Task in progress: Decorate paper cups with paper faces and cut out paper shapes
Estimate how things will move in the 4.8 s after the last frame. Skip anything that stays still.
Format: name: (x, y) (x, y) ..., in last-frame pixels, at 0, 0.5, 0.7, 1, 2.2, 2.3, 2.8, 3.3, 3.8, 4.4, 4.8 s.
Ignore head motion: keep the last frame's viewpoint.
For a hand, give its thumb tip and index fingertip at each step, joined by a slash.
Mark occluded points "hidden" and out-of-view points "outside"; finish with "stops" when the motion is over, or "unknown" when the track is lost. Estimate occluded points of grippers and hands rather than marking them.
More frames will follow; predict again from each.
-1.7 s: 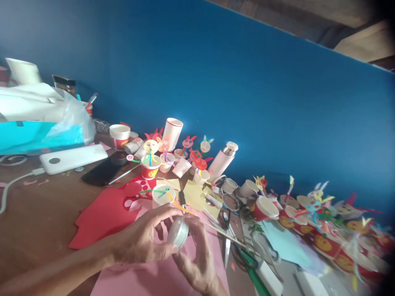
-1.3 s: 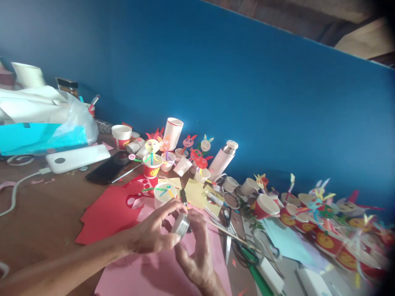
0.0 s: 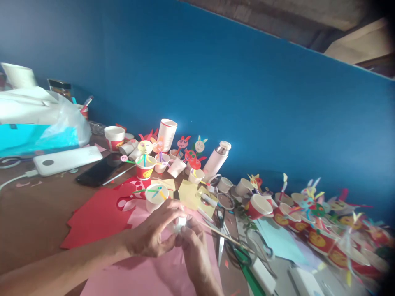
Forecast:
roll of clear tape: (181, 222) (182, 220) (182, 219) (182, 220) (183, 223) (183, 223) (182, 222) (181, 218) (177, 220) (176, 229) (182, 228)
left hand: (175, 237)/(189, 218) (180, 235)/(184, 206) (183, 227)/(186, 206) (186, 233)/(188, 208) (182, 233)/(192, 210) (182, 234)/(192, 211) (181, 232)/(192, 210) (179, 230)/(190, 208) (181, 230)/(188, 209) (183, 230)/(186, 223) (185, 240)/(192, 222)
right hand: (182, 228)/(179, 223) (186, 230)/(186, 228) (186, 230)/(186, 228) (188, 229)/(185, 226) (186, 232)/(184, 226) (188, 229)/(184, 226) (187, 230)/(185, 226) (189, 224)/(183, 222) (187, 224)/(184, 225) (190, 225)/(185, 227) (192, 220)/(189, 222)

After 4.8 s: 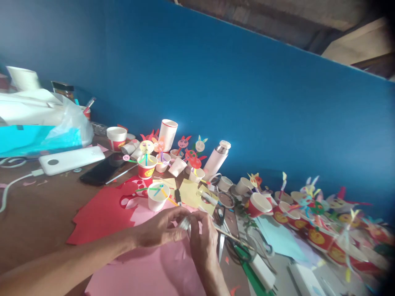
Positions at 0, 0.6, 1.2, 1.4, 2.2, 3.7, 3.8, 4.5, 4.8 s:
roll of clear tape: (184, 224) (181, 222) (175, 226) (175, 227) (178, 227) (179, 227) (180, 228) (179, 230) (181, 227)
black-handled scissors: (222, 228) (222, 228) (222, 228) (222, 228) (222, 228) (222, 228) (221, 230) (220, 235) (235, 230)
long thin wooden stick: (230, 236) (230, 236) (230, 236) (230, 236) (230, 236) (209, 216) (213, 238) (203, 243) (203, 243)
left hand: (186, 234)/(193, 219) (186, 229)/(187, 227) (189, 230)/(185, 224) (188, 231)/(183, 225) (182, 229)/(183, 221) (184, 214)/(180, 221) (185, 215)/(181, 222) (180, 216)/(178, 224) (180, 215)/(179, 220)
right hand: (193, 217)/(190, 219) (198, 212)/(194, 213) (191, 216)/(191, 208) (193, 216)/(195, 209) (188, 223)/(181, 213) (218, 218)/(216, 220) (205, 216)/(203, 219) (234, 244)/(229, 244) (243, 231)/(241, 237)

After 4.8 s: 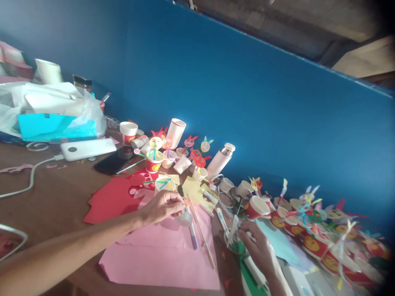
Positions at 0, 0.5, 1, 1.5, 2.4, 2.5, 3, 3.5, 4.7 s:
roll of clear tape: (185, 217) (185, 219) (188, 211) (202, 201) (204, 186) (205, 185) (215, 192) (218, 194) (213, 193)
black-handled scissors: (235, 222) (233, 209) (232, 220) (243, 222) (251, 245) (255, 248) (246, 238) (256, 239) (236, 233)
left hand: (185, 207)/(183, 211) (188, 206)/(185, 213) (190, 199)/(186, 206) (198, 187)/(197, 193) (199, 174)/(197, 179) (200, 174)/(197, 179) (204, 176)/(200, 179) (207, 181)/(203, 183) (200, 181)/(198, 184)
right hand: (240, 228)/(238, 234) (235, 217)/(226, 220) (229, 220)/(224, 230) (229, 220)/(218, 215) (226, 225)/(206, 219) (226, 226)/(207, 218) (219, 223)/(204, 213) (217, 221)/(206, 217) (211, 220)/(203, 215)

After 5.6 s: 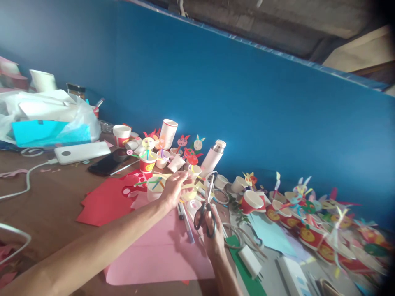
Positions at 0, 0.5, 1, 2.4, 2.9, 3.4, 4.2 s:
black-handled scissors: (207, 206) (222, 208) (215, 210) hidden hidden hidden (175, 211)
light blue paper sheet: (271, 233) (274, 234) (267, 220) (211, 193) (211, 193) (211, 193) hidden
left hand: (190, 173)/(188, 176) (188, 177)/(187, 180) (190, 201)/(191, 209) (172, 180)/(176, 191) unknown
right hand: (208, 211)/(201, 206) (221, 216)/(225, 211) (219, 221)/(220, 214) (177, 186)/(178, 190) (178, 187)/(180, 195) (177, 185)/(181, 188) (179, 185)/(179, 193)

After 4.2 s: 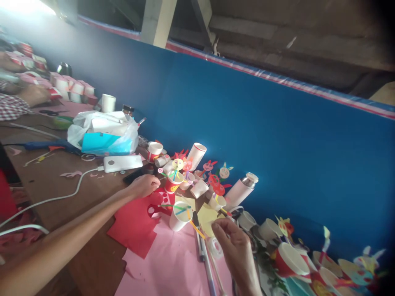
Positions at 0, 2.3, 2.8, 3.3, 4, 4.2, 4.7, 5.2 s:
red paper face cutout: hidden hidden hidden hidden hidden (167, 186) (182, 190) (165, 175)
right hand: (215, 223)/(213, 231) (207, 218)/(208, 211) (217, 207)/(217, 205) (205, 207)/(208, 200) (189, 210)/(196, 198) (192, 208)/(201, 197) (198, 209)/(206, 197) (197, 211)/(204, 199)

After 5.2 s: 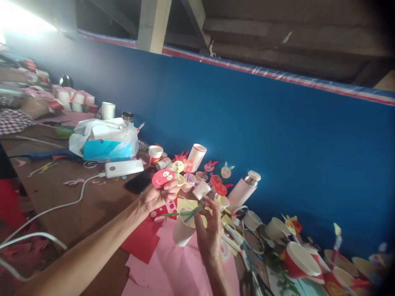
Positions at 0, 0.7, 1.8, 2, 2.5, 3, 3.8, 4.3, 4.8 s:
white paper cup with green and orange straws: (185, 226) (187, 227) (190, 227) (189, 228) (190, 228) (189, 229) (190, 235) stops
red paper face cutout: (164, 178) (195, 197) (203, 201) (204, 201) (202, 203) (202, 203) stops
left hand: (174, 182)/(167, 183) (193, 196)/(197, 197) (203, 200)/(202, 201) (203, 201)/(203, 201) (204, 206)/(205, 204) (204, 207)/(204, 203) (206, 208)/(206, 206) (208, 210)/(210, 207) (206, 212)/(207, 212)
right hand: (198, 213)/(205, 200) (198, 212)/(208, 199) (201, 212)/(210, 199) (201, 212)/(211, 199) (201, 212)/(210, 199) (200, 210)/(211, 199) (206, 209)/(217, 198) stops

